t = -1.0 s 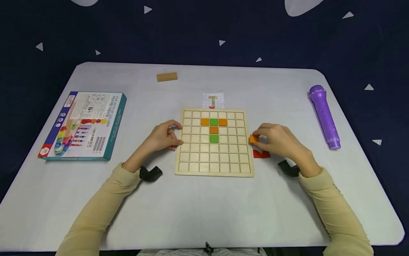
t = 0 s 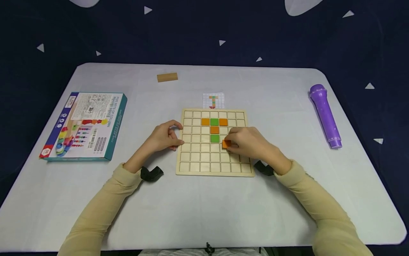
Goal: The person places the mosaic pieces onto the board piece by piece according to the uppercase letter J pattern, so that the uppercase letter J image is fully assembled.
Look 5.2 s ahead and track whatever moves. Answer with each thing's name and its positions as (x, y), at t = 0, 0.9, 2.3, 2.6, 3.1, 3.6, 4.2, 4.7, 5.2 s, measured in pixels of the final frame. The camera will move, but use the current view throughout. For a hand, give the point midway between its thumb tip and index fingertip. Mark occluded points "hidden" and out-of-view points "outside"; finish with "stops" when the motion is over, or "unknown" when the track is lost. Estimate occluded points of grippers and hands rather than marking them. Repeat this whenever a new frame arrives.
orange square tile: (226, 144) (218, 147) stops
red quarter-circle tile: (258, 154) (258, 154) (258, 154) (258, 154) (258, 154) (257, 152) (257, 152) (257, 149) (252, 145)
right hand: (227, 146) (220, 149) (226, 146) (237, 144) (252, 145) (257, 153) (257, 153) (260, 149) (254, 146)

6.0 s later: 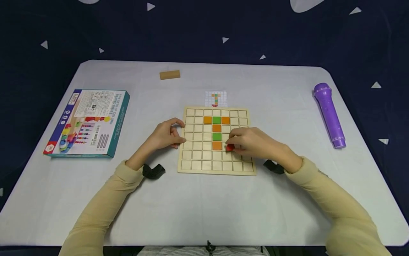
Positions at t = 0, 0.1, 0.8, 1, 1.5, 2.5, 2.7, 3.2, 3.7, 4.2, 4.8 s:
red quarter-circle tile: (230, 148) (226, 149) (211, 156) (209, 157) (208, 158) (208, 155) stops
right hand: (232, 149) (227, 149) (213, 156) (210, 157) (206, 158) (208, 155) (210, 154) (231, 150) (251, 146) (265, 149) (272, 154)

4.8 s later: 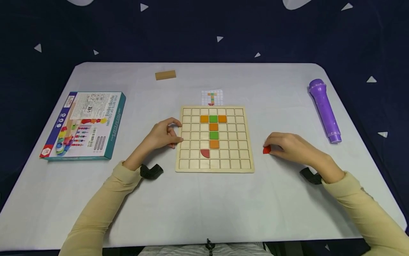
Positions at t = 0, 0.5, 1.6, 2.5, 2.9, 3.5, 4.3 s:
red quarter-circle tile: (267, 150) (272, 150) (247, 146) (227, 150) (219, 153) (217, 154) (214, 154)
right hand: (269, 151) (272, 151) (249, 147) (230, 148) (222, 150) (219, 152) (216, 154)

